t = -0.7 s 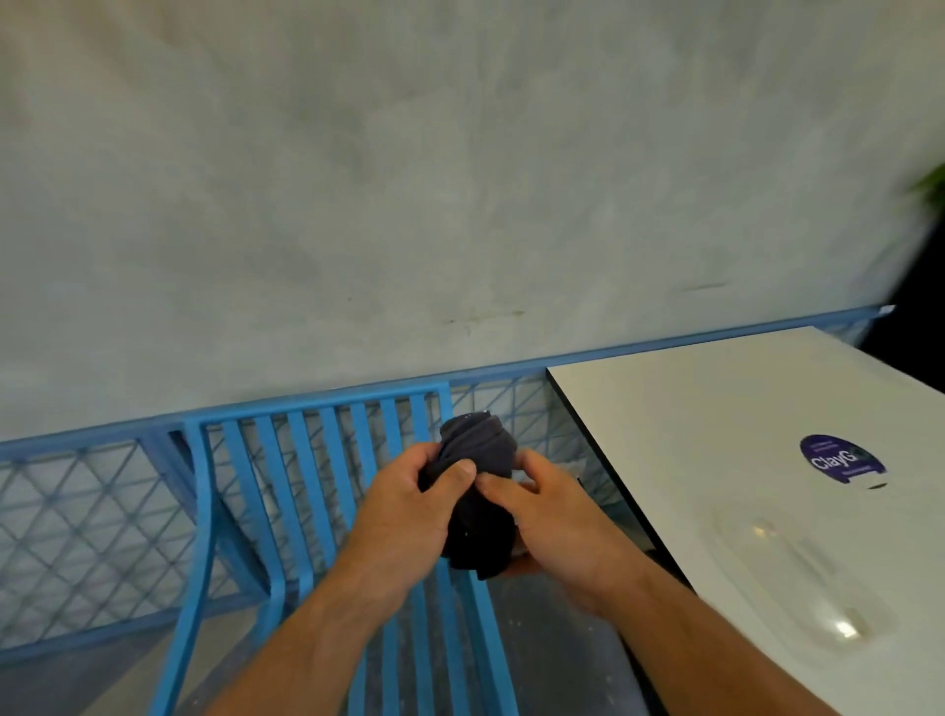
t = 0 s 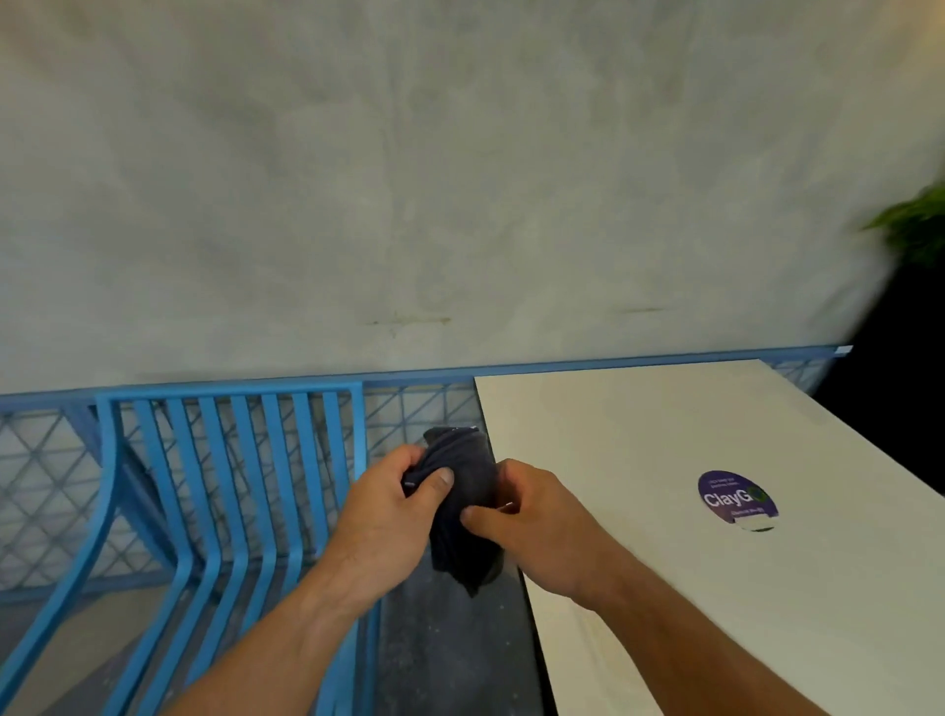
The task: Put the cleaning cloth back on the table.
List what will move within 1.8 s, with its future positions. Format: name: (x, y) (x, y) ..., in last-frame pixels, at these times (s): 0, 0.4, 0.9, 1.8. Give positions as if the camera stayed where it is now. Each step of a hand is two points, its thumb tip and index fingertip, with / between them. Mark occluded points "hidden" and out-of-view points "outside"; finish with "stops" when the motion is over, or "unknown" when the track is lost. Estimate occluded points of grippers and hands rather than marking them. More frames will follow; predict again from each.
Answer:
dark cleaning cloth: (461, 505) (545, 517) (630, 531) (633, 609)
left hand: (445, 465)/(450, 460) (518, 480)/(525, 474) (605, 498)/(607, 501) (601, 555)/(589, 549)
right hand: (462, 508)/(462, 490) (557, 505)/(556, 499) (643, 518)/(644, 516) (631, 613)/(620, 586)

